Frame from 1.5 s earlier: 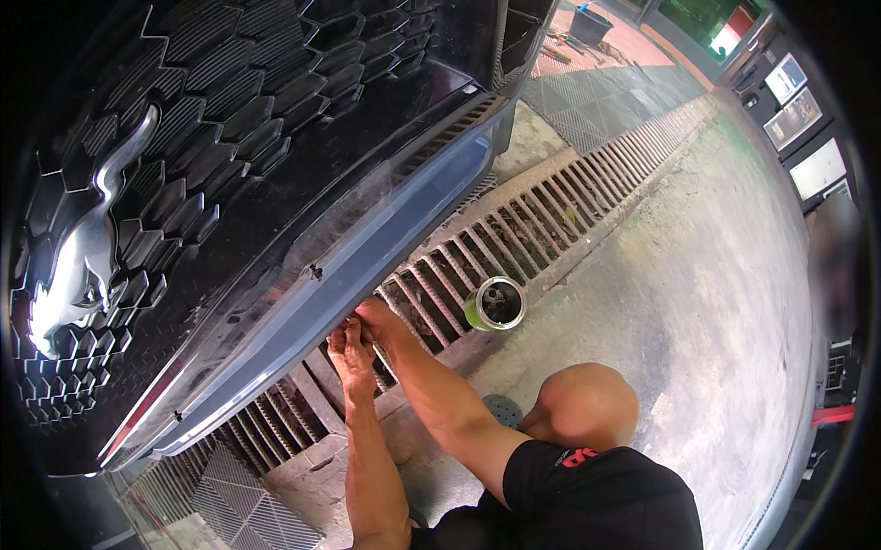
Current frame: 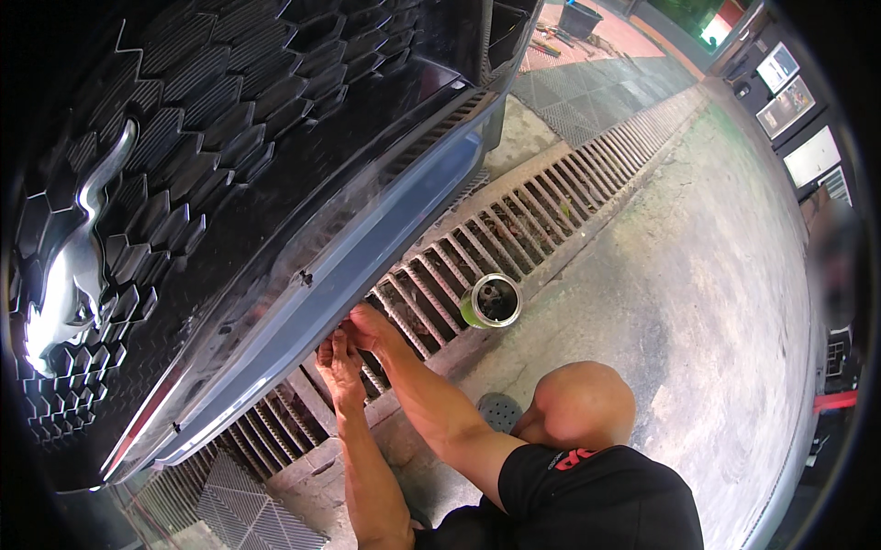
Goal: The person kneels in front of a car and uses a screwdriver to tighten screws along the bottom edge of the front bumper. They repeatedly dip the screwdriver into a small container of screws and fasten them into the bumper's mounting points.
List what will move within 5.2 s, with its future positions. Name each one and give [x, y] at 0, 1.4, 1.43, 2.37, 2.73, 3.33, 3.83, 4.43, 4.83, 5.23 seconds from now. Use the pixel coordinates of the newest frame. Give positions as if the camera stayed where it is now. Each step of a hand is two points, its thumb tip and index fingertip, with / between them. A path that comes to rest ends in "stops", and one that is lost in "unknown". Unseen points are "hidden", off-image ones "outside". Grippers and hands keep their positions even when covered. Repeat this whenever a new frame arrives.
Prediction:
left hand: [341, 328]/[347, 334] [354, 323]/[360, 324] [355, 322]/[360, 322] [349, 320]/[354, 318] [332, 330]/[341, 330] [345, 326]/[353, 326] [358, 318]/[363, 318] [354, 325]/[357, 328] [363, 316]/[360, 315] [369, 322]/[349, 310]
right hand: [332, 299]/[323, 299] [339, 295]/[333, 316] [339, 295]/[335, 317] [337, 288]/[332, 300] [324, 295]/[315, 300] [339, 289]/[327, 299] unknown

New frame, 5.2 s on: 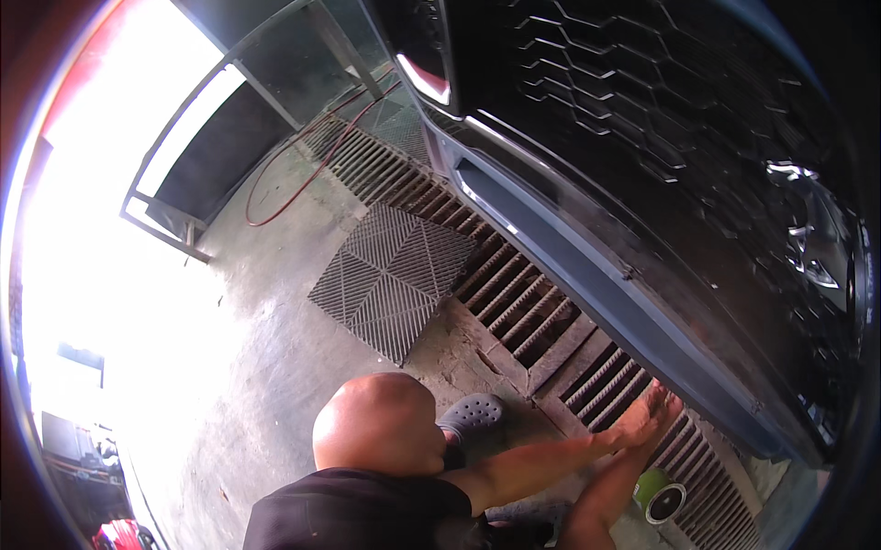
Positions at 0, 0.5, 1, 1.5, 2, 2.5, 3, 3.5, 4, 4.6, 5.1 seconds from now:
left hand: [665, 405]/[671, 383] [673, 409]/[681, 394] [666, 398]/[673, 384] [668, 399]/[673, 388] [674, 393]/[681, 382] [655, 390]/[660, 383] [663, 385]/[670, 380] [658, 394]/[665, 389] [664, 388]/[666, 387] [660, 385]/[660, 386] [661, 392]/[661, 396]

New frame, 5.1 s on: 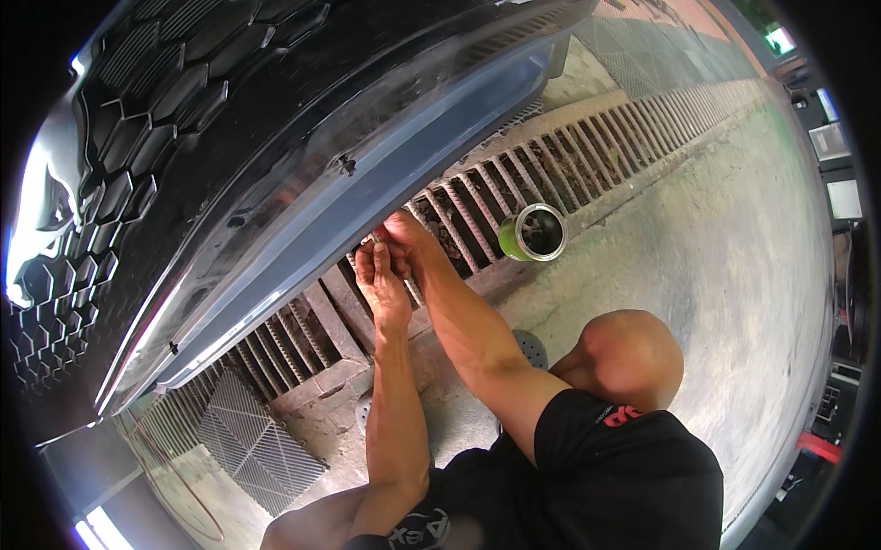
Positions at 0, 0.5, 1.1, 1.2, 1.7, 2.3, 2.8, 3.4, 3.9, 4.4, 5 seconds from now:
left hand: [380, 244]/[385, 245] [360, 244]/[366, 240] [309, 244]/[319, 228] [304, 244]/[313, 225] [317, 214]/[328, 203] [347, 232]/[353, 223] [359, 226]/[354, 220] [341, 220]/[345, 207] [342, 219]/[347, 206] [330, 231]/[333, 217] [308, 233]/[321, 218]
right hand: [366, 201]/[354, 203] [369, 194]/[353, 202] [366, 197]/[358, 192] [363, 198]/[355, 193] [369, 198]/[360, 195] [361, 194]/[351, 197] [368, 194]/[353, 195] [413, 175]/[396, 172] [404, 217]/[393, 214] [393, 215]/[385, 214] [364, 209]/[361, 200]

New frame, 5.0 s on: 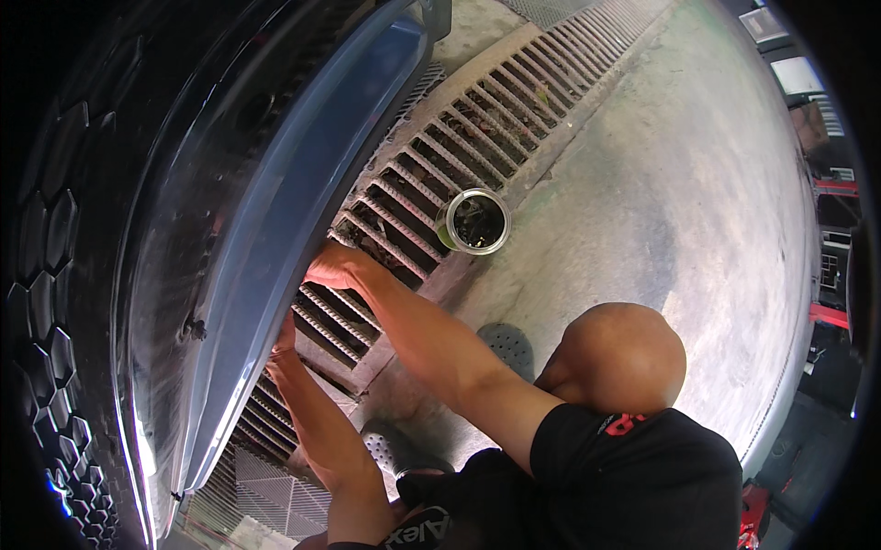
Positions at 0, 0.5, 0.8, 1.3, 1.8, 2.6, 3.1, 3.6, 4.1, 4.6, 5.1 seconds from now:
small metal socket driver: hidden hidden hidden hidden hidden hidden hidden [382, 415] [332, 456] [344, 436] hidden
left hand: [241, 312]/[247, 290] [255, 335]/[261, 310] [242, 334]/[240, 309] [245, 289]/[248, 270] [250, 274]/[257, 259] [254, 287]/[264, 269] [249, 360]/[264, 347] [316, 374]/[353, 389] [340, 437]/[355, 455] [349, 424]/[359, 431] [359, 417]/[360, 416]
right hand: [278, 273]/[273, 262] [273, 265]/[268, 263] [272, 268]/[265, 261] [272, 269]/[264, 263] [274, 267]/[267, 258] [276, 266]/[274, 276] [267, 276]/[265, 282] [277, 262]/[258, 263] [285, 248]/[278, 248] [283, 249]/[265, 249] [286, 237]/[267, 239]

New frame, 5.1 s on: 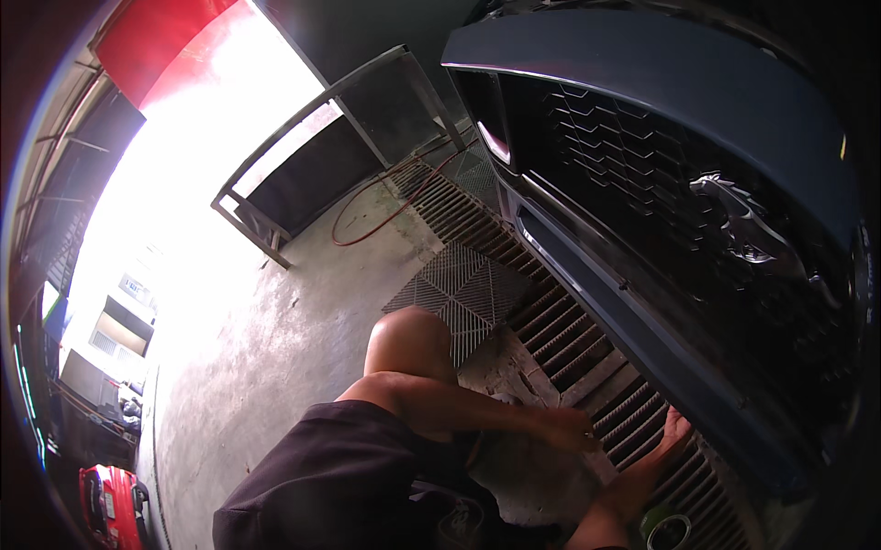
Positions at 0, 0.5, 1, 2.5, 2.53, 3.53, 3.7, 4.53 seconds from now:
brass-colored screw: hidden hidden hidden [616, 393] [629, 399] [659, 413] [664, 415] [645, 404]
left hand: [599, 447]/[581, 438] [586, 442]/[570, 435] [583, 439]/[567, 433] [619, 417]/[619, 420] [630, 414]/[628, 418] [658, 409]/[657, 412] [661, 413]/[661, 415] [647, 393]/[649, 394]
right hand: [701, 399]/[699, 378] [693, 403]/[694, 386] [690, 401]/[691, 384] [689, 401]/[686, 397] [683, 399]/[679, 397] [690, 393]/[694, 387] [694, 396]/[694, 392] [656, 412]/[652, 412]

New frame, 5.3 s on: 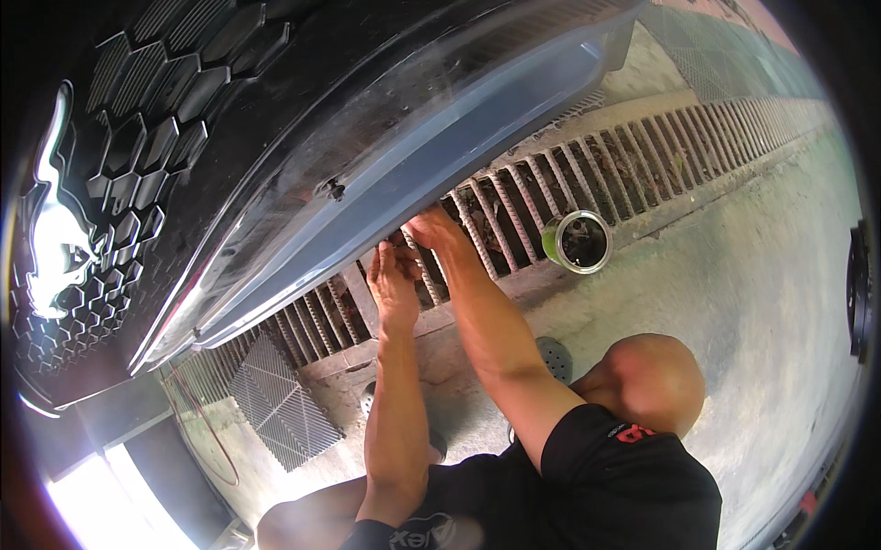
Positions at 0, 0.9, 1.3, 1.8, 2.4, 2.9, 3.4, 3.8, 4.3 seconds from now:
left hand: [386, 243]/[400, 239] [408, 238]/[415, 238] [408, 238]/[413, 238] [408, 234]/[413, 231] [387, 242]/[400, 236] [357, 244]/[358, 229] [356, 228]/[362, 207] [358, 235]/[368, 223] [376, 231]/[375, 213]
right hand: [391, 188]/[388, 183] [391, 193]/[391, 200] [395, 190]/[392, 194] [398, 203]/[396, 201] [402, 185]/[394, 183] [403, 187]/[393, 181] [397, 189]/[398, 187] [396, 192]/[393, 190] [401, 193]/[389, 189]

